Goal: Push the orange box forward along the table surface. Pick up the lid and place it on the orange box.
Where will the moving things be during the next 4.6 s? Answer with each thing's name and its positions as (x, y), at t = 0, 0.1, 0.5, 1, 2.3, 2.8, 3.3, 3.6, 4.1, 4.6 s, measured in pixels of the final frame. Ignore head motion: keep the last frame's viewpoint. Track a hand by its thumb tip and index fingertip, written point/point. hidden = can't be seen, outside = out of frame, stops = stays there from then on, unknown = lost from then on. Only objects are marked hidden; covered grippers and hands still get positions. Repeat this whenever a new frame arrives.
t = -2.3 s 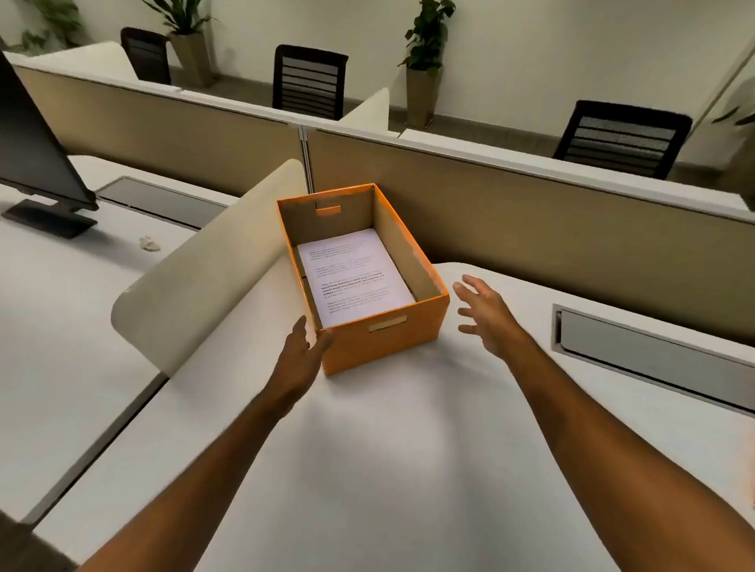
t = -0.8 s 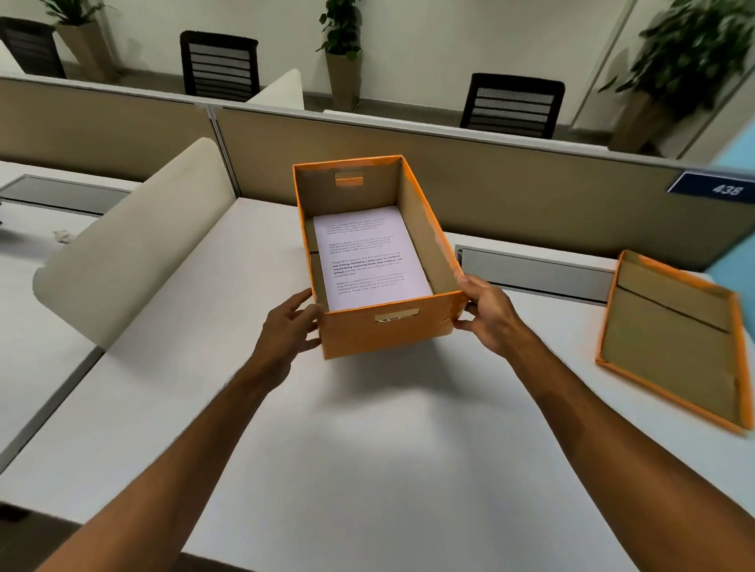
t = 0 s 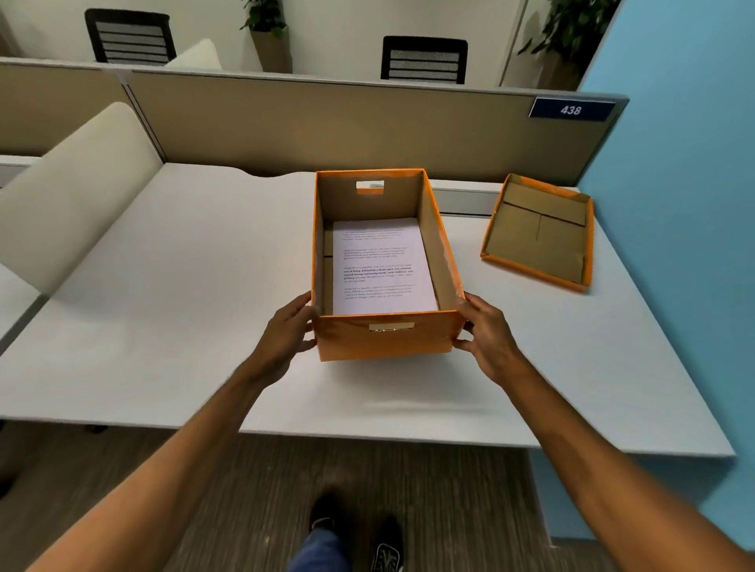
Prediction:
orange cardboard box: (383, 268) (383, 277) (386, 301) (386, 311) (376, 307) stops
left hand: (314, 307)/(323, 293) (314, 314)/(318, 301) (311, 336)/(323, 324) (308, 346)/(317, 331) (414, 297)/(406, 262) (504, 247)/(494, 222) (514, 246)/(496, 231) (503, 248)/(485, 246) (493, 247)/(491, 244) (501, 232)/(502, 234)
right hand: (458, 300)/(448, 293) (458, 314)/(449, 305) (453, 344)/(448, 335) (455, 361)/(451, 351) (513, 319)/(517, 305) (567, 273)/(567, 266) (594, 272)/(594, 264) (594, 277)/(594, 272) (598, 279)/(592, 273) (605, 273)/(603, 267)

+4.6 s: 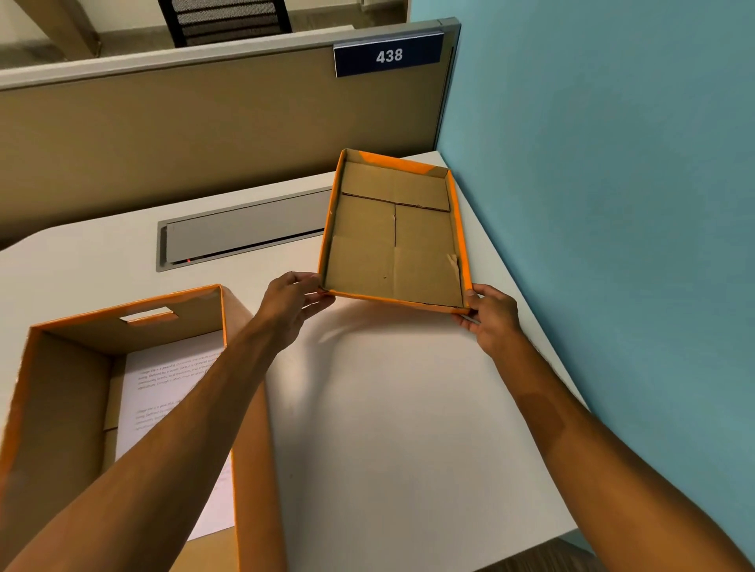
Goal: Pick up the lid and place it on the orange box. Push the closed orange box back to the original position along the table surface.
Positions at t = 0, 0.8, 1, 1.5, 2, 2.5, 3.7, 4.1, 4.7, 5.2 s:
orange box lid: (394, 232) (289, 280) (230, 309) (66, 360) outside outside (60, 436) (110, 454) (138, 458) (147, 449)
left hand: (318, 283)/(321, 283) (168, 438)/(197, 386) (73, 523)/(115, 444) outside outside outside outside outside outside outside
right hand: (468, 297)/(464, 289) (406, 381)/(396, 367) (360, 415)/(364, 394) outside outside outside outside outside outside outside/(248, 528)

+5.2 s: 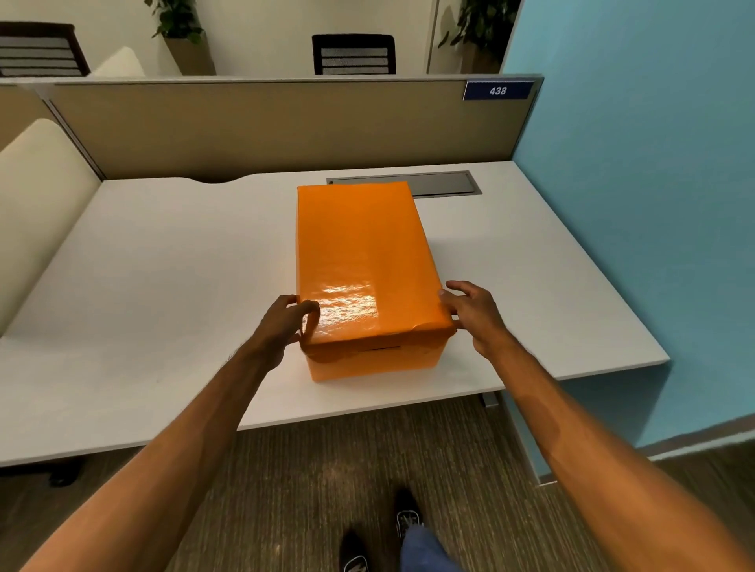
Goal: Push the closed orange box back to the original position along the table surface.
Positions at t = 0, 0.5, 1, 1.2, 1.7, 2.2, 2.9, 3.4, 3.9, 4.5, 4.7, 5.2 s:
orange cardboard box: (372, 301) (372, 301) (372, 301) (372, 301) (372, 301) (372, 301) (372, 301) (371, 300) (364, 289) (297, 260) (262, 255) (175, 238)
orange box lid: (368, 262) (369, 263) (366, 269) (367, 269) (366, 272) (367, 270) (368, 261) (368, 264) (361, 252) (287, 223) (247, 215) (148, 197)
left hand: (316, 303)/(305, 296) (312, 254)/(305, 259) (313, 210)/(304, 220) (314, 207)/(304, 218) (315, 213)/(307, 221) (317, 214)/(292, 217) (322, 264)/(299, 250) (323, 271)/(301, 257) (320, 272)/(294, 253) (247, 243)/(219, 228) (203, 235)/(176, 220) (94, 209)/(77, 196)
right hand: (441, 288)/(449, 280) (422, 235)/(424, 234) (408, 198)/(411, 202) (407, 195)/(405, 202) (407, 197)/(404, 207) (407, 204)/(408, 215) (414, 246)/(424, 238) (422, 256)/(430, 245) (416, 254)/(422, 238) (344, 222)/(351, 207) (304, 216)/(314, 202) (198, 199)/(215, 187)

